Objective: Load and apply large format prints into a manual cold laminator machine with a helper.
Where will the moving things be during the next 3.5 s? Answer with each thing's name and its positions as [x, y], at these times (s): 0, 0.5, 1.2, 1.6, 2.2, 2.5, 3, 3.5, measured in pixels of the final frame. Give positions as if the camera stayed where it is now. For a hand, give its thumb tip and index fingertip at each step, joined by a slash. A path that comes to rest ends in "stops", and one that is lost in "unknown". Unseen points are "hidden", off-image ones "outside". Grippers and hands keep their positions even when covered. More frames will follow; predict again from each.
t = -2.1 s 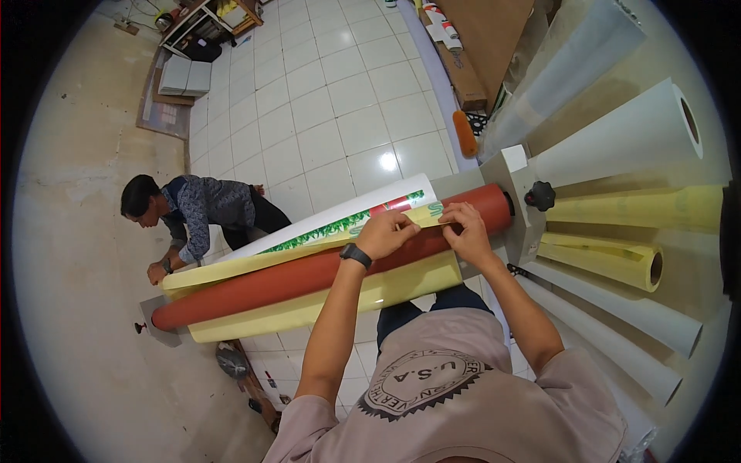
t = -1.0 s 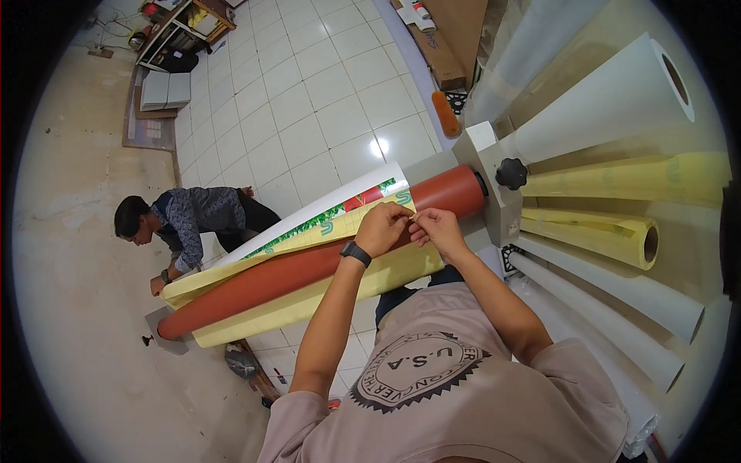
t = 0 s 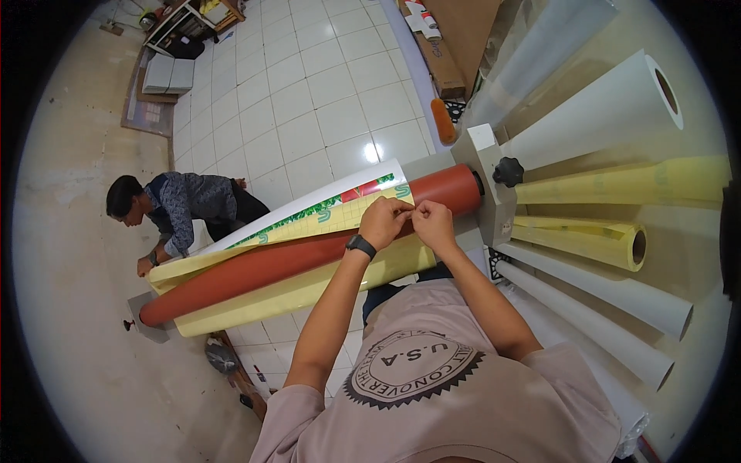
left hand: [406, 215]/[409, 208] [408, 215]/[408, 208] [410, 212]/[404, 209] [394, 189]/[389, 188] [393, 202]/[386, 195] [379, 206]/[371, 200] [369, 212]/[365, 212] [370, 220]/[367, 213]
right hand: [416, 209]/[418, 215] [416, 212]/[415, 216] [414, 213]/[413, 215] [412, 214]/[413, 217] [413, 216]/[413, 217] [416, 216]/[417, 218] [418, 213]/[419, 217] [393, 230]/[394, 219]

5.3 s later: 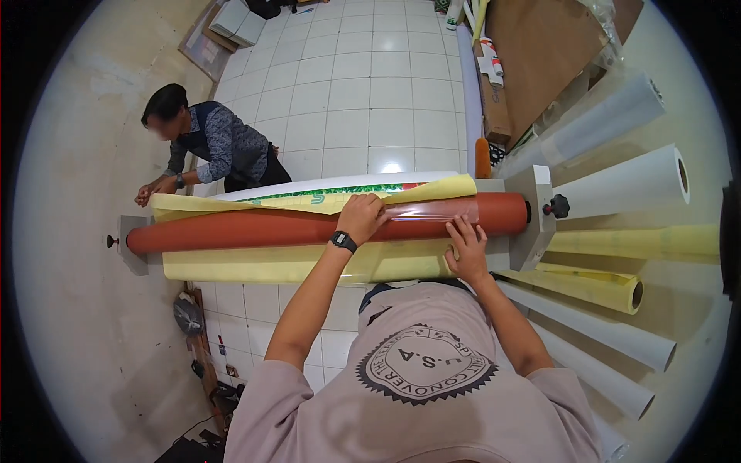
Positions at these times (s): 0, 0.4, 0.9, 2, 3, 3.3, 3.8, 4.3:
yellow backing paper: [318, 203] [314, 200] [304, 201] [292, 203] [289, 204] [289, 202] [277, 203] [266, 209]
clear laminating film: [423, 212] [414, 211] [397, 216] [358, 218] [338, 217] [328, 217] [318, 214] [295, 226]
left hand: [387, 216]/[380, 210] [386, 213]/[380, 202] [353, 212]/[346, 209] [330, 213]/[324, 211] [335, 232]/[328, 212] [335, 233]/[329, 215] [334, 233]/[328, 215] [221, 195]/[221, 184]
right hand: [452, 250]/[448, 222] [404, 244]/[398, 217] [408, 247]/[402, 218] [365, 241]/[363, 216] [340, 203]/[343, 200] [338, 189]/[343, 188] [336, 201]/[333, 191] [354, 243]/[346, 220]

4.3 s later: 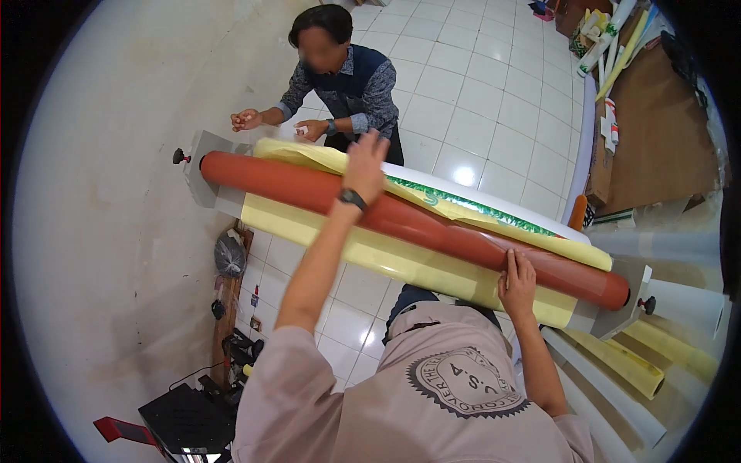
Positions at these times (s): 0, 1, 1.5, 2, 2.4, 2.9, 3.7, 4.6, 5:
yellow backing paper: [438, 205] [418, 194] [416, 189] [404, 188] stops
clear laminating film: [452, 231] [420, 219] [418, 216] [412, 216] [405, 216] [407, 222] [393, 216] stops
left hand: [385, 164]/[389, 151] [339, 175]/[342, 171] [333, 188]/[339, 182] [333, 198]/[341, 188] [333, 208]/[340, 190] [317, 186]/[308, 167] [266, 178]/[247, 170] [267, 178]/[245, 172] [345, 192]/[343, 180]
right hand: [507, 273]/[513, 250] [513, 276]/[519, 251] [514, 279]/[516, 252] [514, 280]/[518, 254] [517, 284]/[519, 257] [517, 287]/[521, 259] [516, 291]/[523, 263] unknown

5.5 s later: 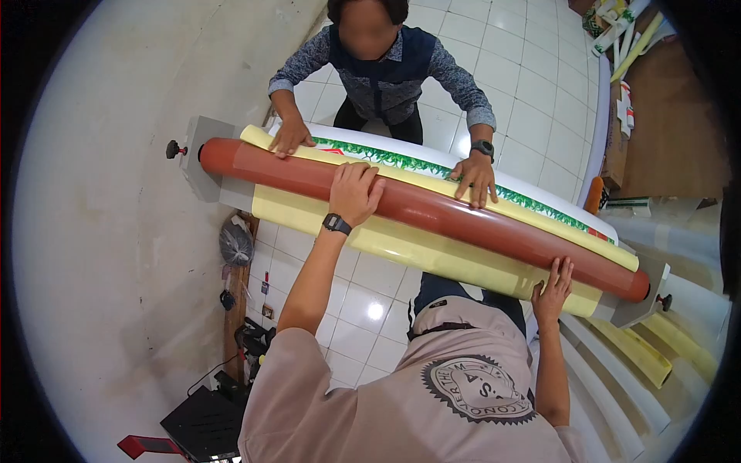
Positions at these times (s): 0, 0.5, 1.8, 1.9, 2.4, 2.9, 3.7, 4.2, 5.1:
yellow backing paper: [440, 185] [444, 189] [504, 208] [509, 209] [515, 208] [514, 203] [454, 188] stops
clear laminating film: [431, 211] [432, 213] [514, 236] [522, 237] [545, 245] [547, 241] [464, 216] [450, 214] [473, 223]
left hand: [381, 182]/[375, 169] [318, 159]/[314, 157] [548, 245]/[553, 233] [559, 248]/[565, 237] [601, 266]/[609, 254] [614, 275]/[622, 264] [530, 230]/[523, 210] [441, 193]/[428, 176] [443, 203]/[429, 181]

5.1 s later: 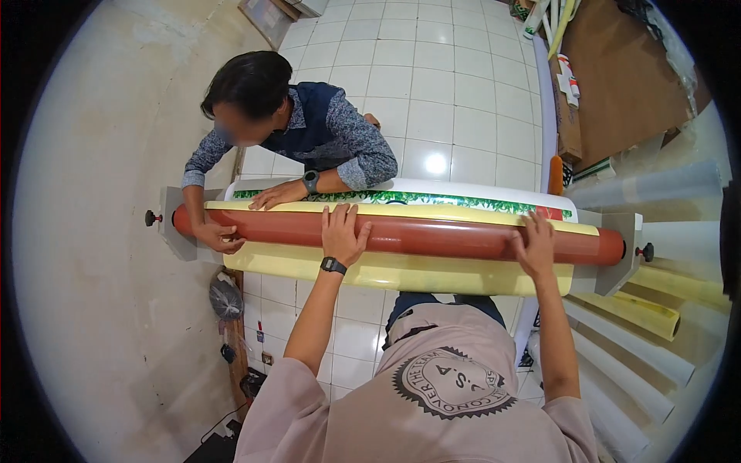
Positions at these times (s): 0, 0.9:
clear laminating film: [403, 235] [379, 232]
left hand: [369, 224]/[354, 207] [379, 248]/[355, 211]
right hand: [517, 233]/[527, 216] [479, 263]/[494, 228]

